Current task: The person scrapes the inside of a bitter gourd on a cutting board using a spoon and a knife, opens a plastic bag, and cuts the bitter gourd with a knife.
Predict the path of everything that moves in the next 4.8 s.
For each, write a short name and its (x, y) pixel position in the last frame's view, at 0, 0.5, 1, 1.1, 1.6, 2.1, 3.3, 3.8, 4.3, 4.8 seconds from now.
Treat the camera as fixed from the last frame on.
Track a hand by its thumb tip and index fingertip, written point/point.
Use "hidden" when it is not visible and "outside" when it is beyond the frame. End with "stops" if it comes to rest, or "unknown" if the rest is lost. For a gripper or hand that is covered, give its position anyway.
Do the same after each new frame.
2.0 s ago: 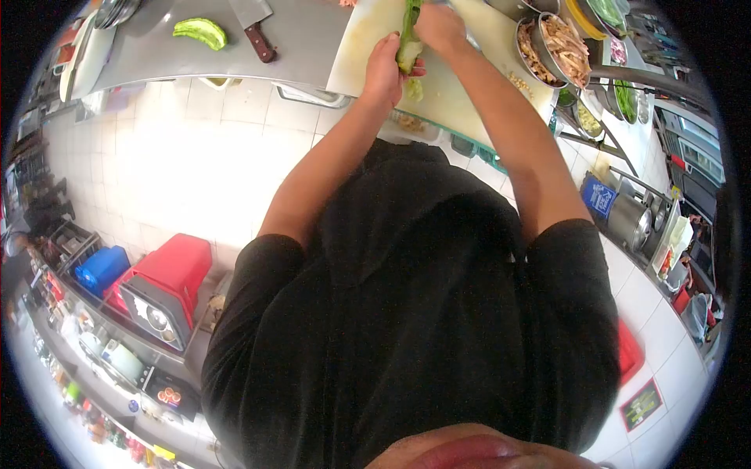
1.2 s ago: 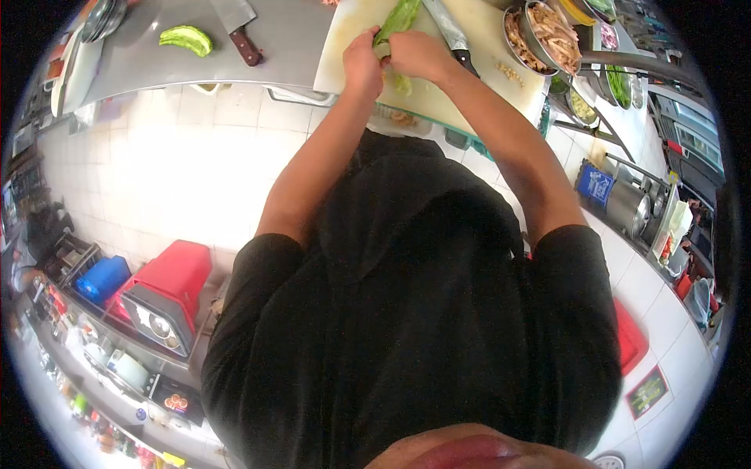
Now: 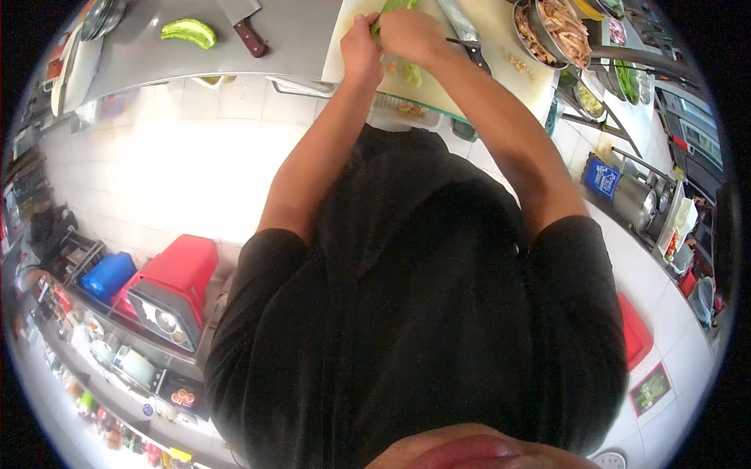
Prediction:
hollowed bitter gourd half: (392, 11) (379, 21) (380, 15) (378, 19) (377, 10) (374, 3) (374, 3) (374, 3) (378, 5) (311, 17)
metal spoon: hidden (396, 5) (367, 42) (361, 50) (418, 39) (440, 39) outside hidden hidden hidden
long black-handled knife: (465, 29) (465, 29) (465, 29) (465, 29) (465, 29) (465, 29) (465, 29) (465, 29) (459, 30) (434, 88)
green gourd pulp scraps: (412, 74) (412, 74) (412, 74) (412, 74) (412, 74) (412, 74) (412, 74) (412, 74) (412, 74) (407, 54)
left hand: (356, 16)/(377, 15) (343, 16)/(369, 12) (336, 19)/(366, 15) (335, 18)/(365, 13) (340, 14)/(355, 12) (364, 51)/(365, 35) (423, 17)/outside (356, 11)/outside (364, 1)/outside (304, 18)/(293, 3)
right hand: (391, 39)/(395, 38) (399, 13)/(401, 13) (366, 54)/(363, 51) (376, 55)/(373, 53) (419, 46)/(427, 46) (435, 29)/(435, 25) outside outside (480, 78)/(486, 54) (455, 146)/(460, 123)

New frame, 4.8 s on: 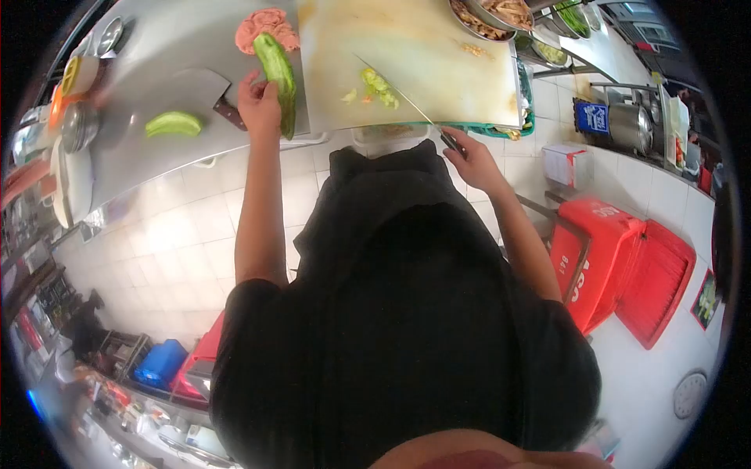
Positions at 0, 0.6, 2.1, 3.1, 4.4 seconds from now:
hollowed bitter gourd half: (279, 80) (300, 125) (350, 106) (345, 64) (351, 63)
long black-handled knife: (411, 106) (414, 118) (507, 155) (521, 142) (519, 126)
pink cleaning cloth: (265, 28) (265, 28) (265, 28) (265, 28) (277, 46)
green gourd pulp scraps: (377, 88) (402, 83) hidden hidden hidden
left hand: (274, 83)/(259, 73) (296, 128)/(279, 118) (351, 106)/(332, 92) (339, 64)/(322, 49) (293, 49)/(295, 36)
right hand: (448, 151)/(446, 128) (439, 164)/(429, 153) (520, 195)/(517, 177) (523, 189)/(521, 175) (507, 176)/(520, 161)

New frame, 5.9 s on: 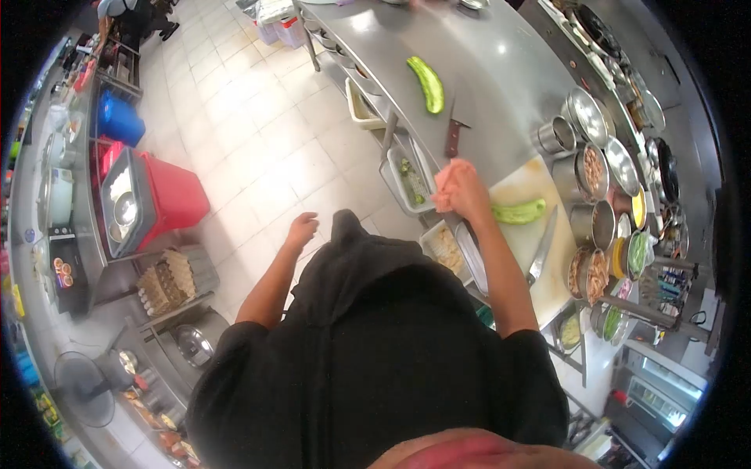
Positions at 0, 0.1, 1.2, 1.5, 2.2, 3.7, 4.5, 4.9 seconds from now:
pink cleaning cloth: (452, 185) (443, 180) (331, 13) (323, 19) hidden hidden hidden hidden
left hand: (317, 223)/(317, 215) (291, 221)/(291, 216) (231, 163)/(230, 164) (215, 154)/(216, 158) (165, 106)/(166, 110) (118, 99)/(118, 102) (104, 106)/(105, 108) (106, 101)/(105, 104)
right hand: (448, 187)/(452, 169) (445, 182)/(450, 168) outside (320, 2)/outside (267, 43)/(269, 43) (134, 44)/(137, 44) (95, 63)/(95, 63) (83, 79)/(82, 79)

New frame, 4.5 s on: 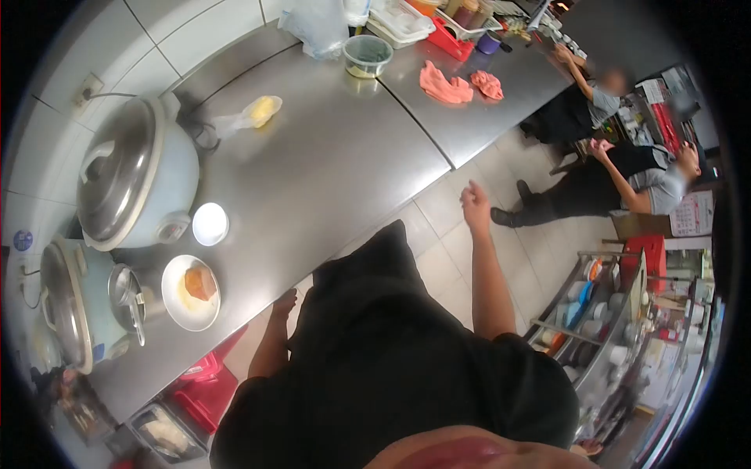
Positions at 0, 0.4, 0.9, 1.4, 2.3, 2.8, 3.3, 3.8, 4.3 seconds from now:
small clear plastic bag: hidden hidden hidden hidden (291, 302) (290, 414) (231, 459) outside outside
left hand: (294, 292)/(294, 286) (298, 311)/(295, 304) (334, 299)/(325, 297) (351, 314)/(345, 315) (297, 312)/(294, 302) (296, 419)/(290, 411) outside outside outside
right hand: (465, 191)/(470, 181) (444, 89)/(447, 80) outside outside (347, 310)/(335, 316) (272, 408)/(270, 407) (236, 461)/(227, 457) outside outside

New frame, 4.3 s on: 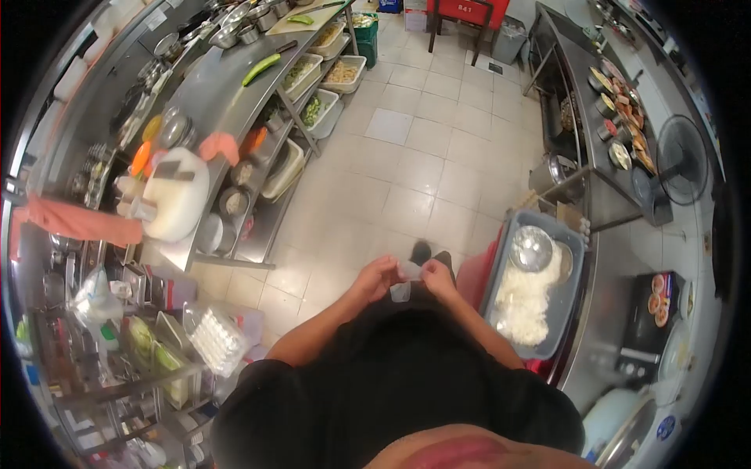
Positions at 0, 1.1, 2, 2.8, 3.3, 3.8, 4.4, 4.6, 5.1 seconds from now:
long black-handled knife: (319, 7) (319, 7) outside outside stops
small clear plastic bag: (406, 277) (386, 41) (357, 18) (341, 8) (343, 4) outside outside outside (315, 1)
small pile of gourd seeds: hidden hidden (318, 5) (318, 5) outside (319, 2) outside stops
left hand: (395, 260)/(397, 263) (378, 37)/(379, 39) (348, 19)/(349, 19) (337, 8)/(339, 10) (338, 5)/(340, 6) outside outside stops
right hand: (423, 268)/(422, 268) (428, 44)/(428, 48) outside outside outside outside outside outside outside

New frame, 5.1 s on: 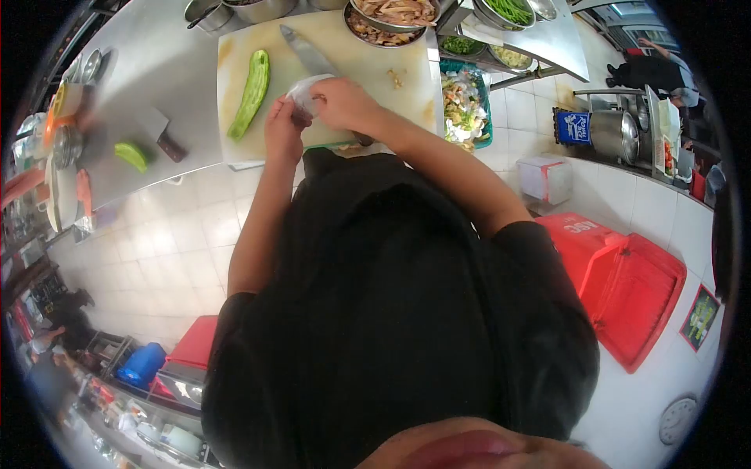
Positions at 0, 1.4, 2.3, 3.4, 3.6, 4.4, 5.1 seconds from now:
small clear plastic bag: (307, 94) (328, 101) (333, 103) (336, 101) (335, 100) (331, 95) (316, 95)
small pile of gourd seeds: (395, 79) hidden hidden (436, 104) hidden hidden hidden
left hand: (289, 98)/(296, 96) (302, 102)/(309, 101) (308, 102)/(315, 101) (313, 100)/(320, 102) (323, 106)/(325, 112) (306, 97)/(315, 99) (301, 91)/(308, 94)
right hand: (318, 101)/(317, 100) (398, 102)/(401, 90) (423, 85)/(433, 85) (433, 87)/(432, 94) (424, 102)/(432, 99) (436, 99)/(435, 95) (320, 94)/(319, 88)

